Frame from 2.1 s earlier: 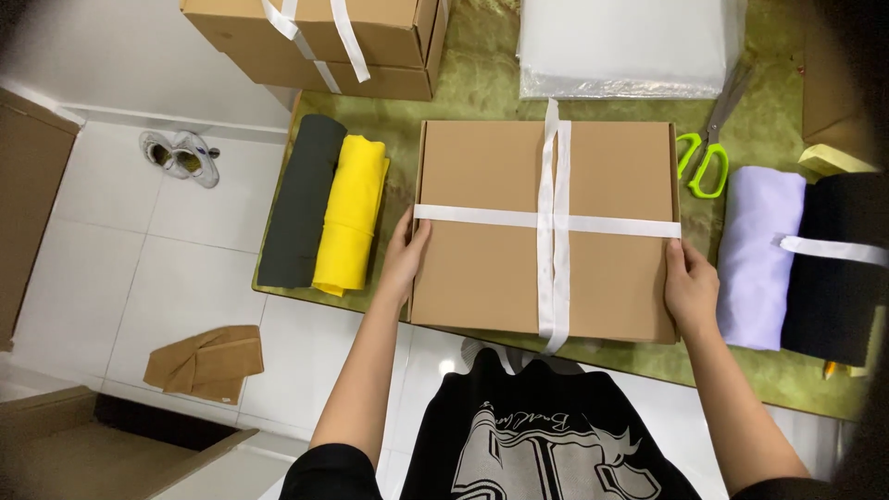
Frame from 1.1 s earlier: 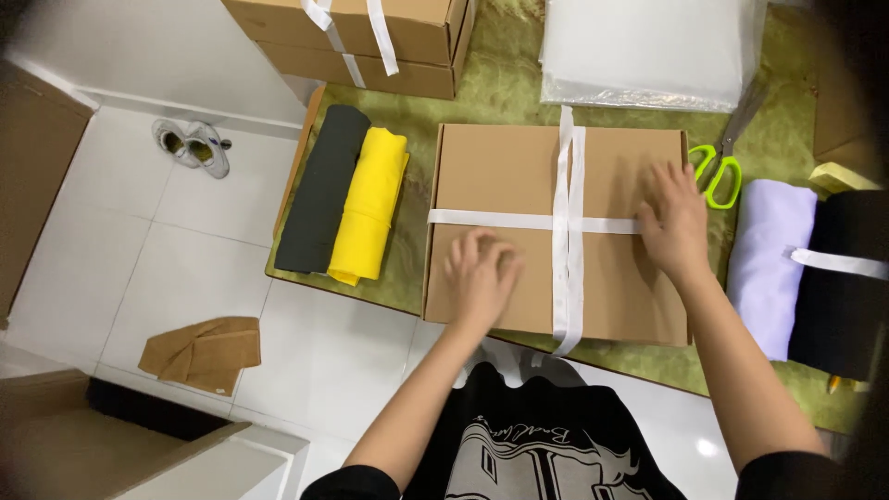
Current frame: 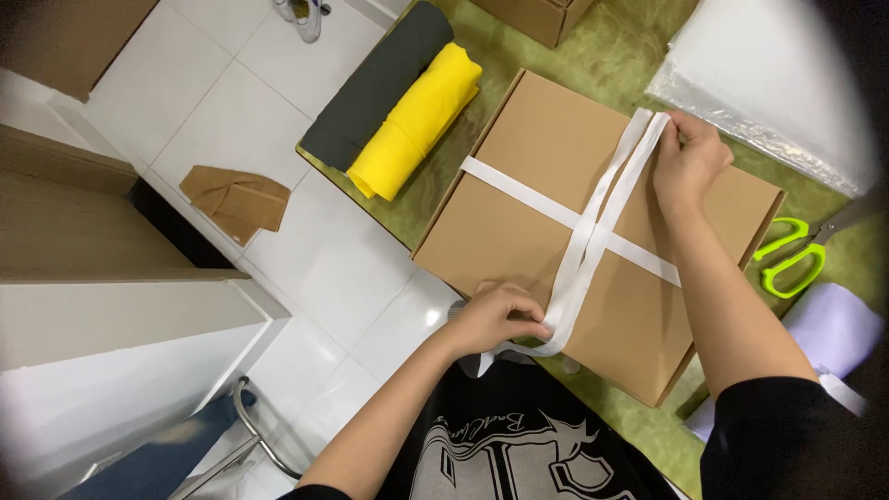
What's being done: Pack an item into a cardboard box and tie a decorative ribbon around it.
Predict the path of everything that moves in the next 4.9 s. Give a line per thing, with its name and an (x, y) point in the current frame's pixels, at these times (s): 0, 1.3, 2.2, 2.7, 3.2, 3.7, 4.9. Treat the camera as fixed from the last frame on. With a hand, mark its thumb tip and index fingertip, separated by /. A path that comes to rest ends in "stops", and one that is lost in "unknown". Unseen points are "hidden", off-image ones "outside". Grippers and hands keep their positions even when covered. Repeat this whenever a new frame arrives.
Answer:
flat brown cardboard box: (597, 233) (597, 233) (618, 240) (603, 231) (598, 219) stops
long white ribbon: (593, 232) (614, 233) (611, 235) (592, 224) (576, 242) (594, 217) (603, 201)
left hand: (550, 338)/(543, 333) (593, 287)/(590, 281) (470, 245)/(458, 243) (462, 209)/(453, 212) (485, 238)/(482, 220) (576, 238)/(564, 248) (612, 194)/(609, 198)
right hand: (663, 121)/(656, 115) (676, 168)/(690, 145) (523, 343)/(525, 335) (458, 340)/(458, 333) (595, 248)/(604, 237) (714, 126)/(712, 102) (637, 157)/(646, 135)

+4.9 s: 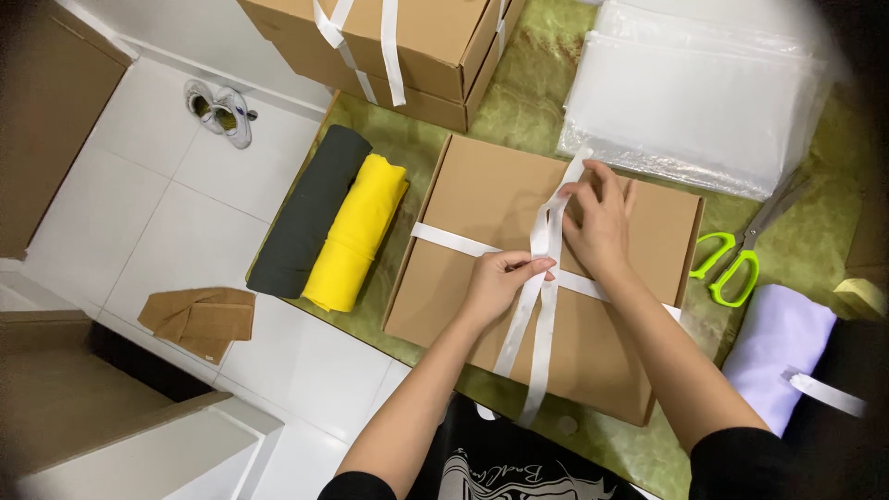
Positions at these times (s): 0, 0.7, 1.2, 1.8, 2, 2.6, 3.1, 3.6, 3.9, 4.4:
long white ribbon: (546, 269) (525, 249) (550, 270) (559, 315) (557, 316) (569, 317) (557, 320) (576, 336) (585, 345) (568, 321)
left hand: (552, 263)/(551, 265) (561, 161)/(547, 174) (578, 178)/(572, 181) (564, 199)/(547, 215) (568, 198)/(553, 204) (565, 172)/(556, 160) (533, 295)/(533, 299) (584, 371)/(588, 374) (608, 409)/(607, 397) (589, 266)/(578, 238)
right hand: (565, 214)/(567, 197) (552, 210)/(548, 198) (609, 207)/(603, 192) (605, 247)/(598, 236) (598, 260)/(589, 250) (622, 298)/(603, 284) (546, 338)/(535, 326) (597, 379)/(596, 342) (649, 305)/(621, 288) (586, 301)/(588, 294)

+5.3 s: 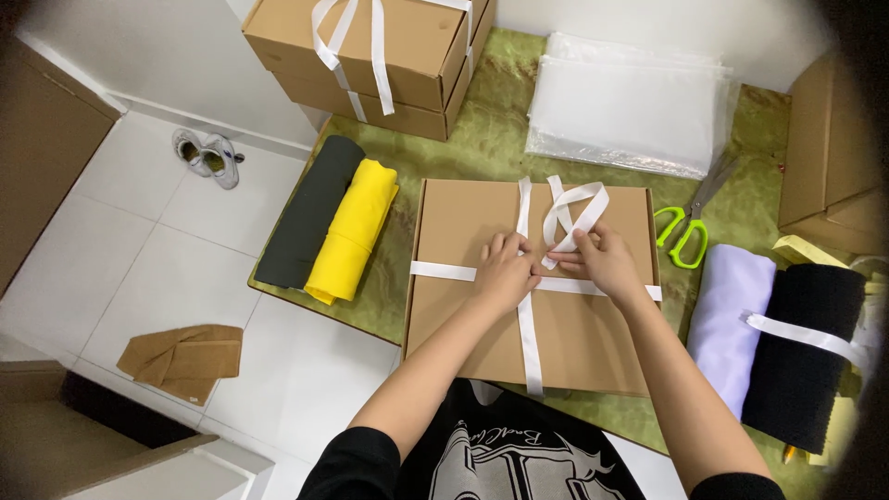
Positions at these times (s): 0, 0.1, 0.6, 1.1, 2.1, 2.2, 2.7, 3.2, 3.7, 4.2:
long white ribbon: (540, 274) (539, 274) (539, 276) (544, 279) (543, 284) (541, 282) (528, 279) (527, 276) (523, 280) (511, 278)
left hand: (536, 279)/(533, 278) (535, 280)/(530, 279) (547, 295)/(540, 281) (548, 290)/(546, 287) (542, 381)/(580, 363) (522, 348)/(545, 332) (498, 297)/(514, 284) (507, 279)/(511, 254) (520, 269)/(517, 243) (507, 269)/(509, 258)
right hand: (575, 231)/(571, 231) (571, 230)/(569, 231) (552, 261)/(555, 260) (552, 305)/(553, 258) (603, 324)/(623, 300) (612, 318)/(644, 287) (522, 263)/(535, 259) (520, 259)/(533, 265) (508, 291)/(526, 280) (514, 276)/(543, 248)

